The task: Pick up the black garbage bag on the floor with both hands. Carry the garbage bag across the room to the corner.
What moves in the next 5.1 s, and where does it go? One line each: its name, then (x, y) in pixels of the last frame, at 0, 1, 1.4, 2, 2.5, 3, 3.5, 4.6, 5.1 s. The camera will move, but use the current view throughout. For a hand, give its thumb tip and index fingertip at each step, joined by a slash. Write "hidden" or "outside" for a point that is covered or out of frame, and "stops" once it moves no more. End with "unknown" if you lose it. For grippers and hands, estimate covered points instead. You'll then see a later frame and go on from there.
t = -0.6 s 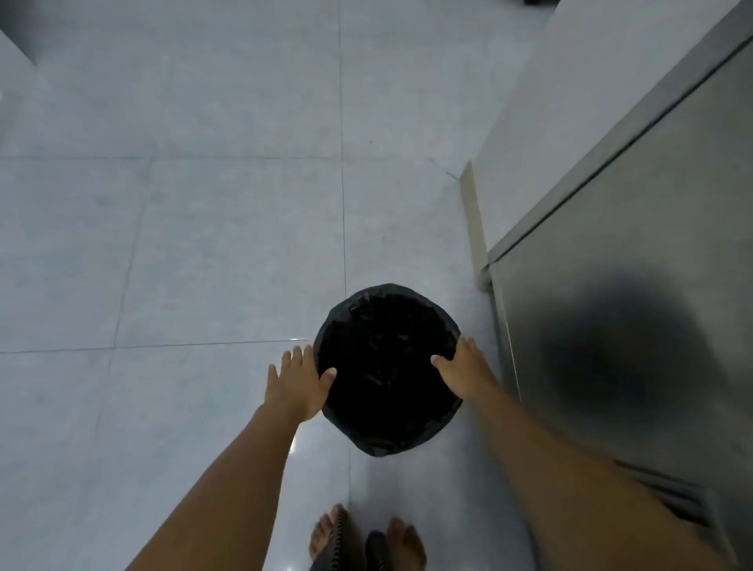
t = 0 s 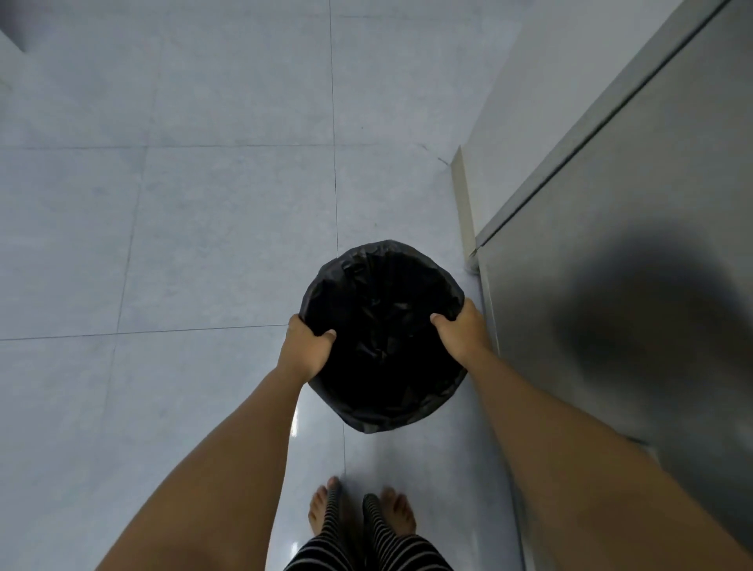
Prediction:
bin lined with black garbage bag: (384, 336) (345, 216) (351, 60) outside outside outside outside outside outside
left hand: (332, 331)/(306, 320) (95, 79)/(64, 103) outside outside outside outside outside outside outside
right hand: (431, 312)/(455, 303) (541, 74)/(552, 101) outside outside outside outside outside outside outside

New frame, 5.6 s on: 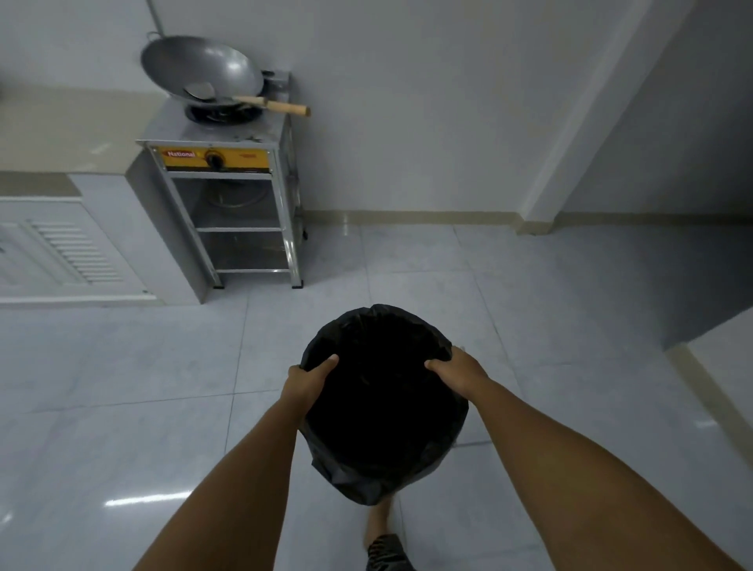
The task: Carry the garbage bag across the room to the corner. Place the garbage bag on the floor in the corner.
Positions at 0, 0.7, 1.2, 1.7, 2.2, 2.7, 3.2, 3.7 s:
bin lined with black garbage bag: (384, 400) (375, 248) (374, 191) (364, 191) (356, 231) (354, 239) (353, 237) (350, 219)
left hand: (339, 354)/(316, 367) (341, 217)/(327, 238) (350, 168)/(338, 188) (344, 177)/(336, 190) (337, 221)/(331, 231) (336, 236)/(322, 234) (337, 237)/(326, 233) (336, 219)/(324, 214)
right hand: (425, 364)/(430, 354) (403, 221)/(406, 222) (397, 177)/(403, 183) (382, 180)/(387, 184) (372, 224)/(379, 223) (370, 235)/(384, 229) (371, 242)/(383, 235) (369, 221)/(379, 214)

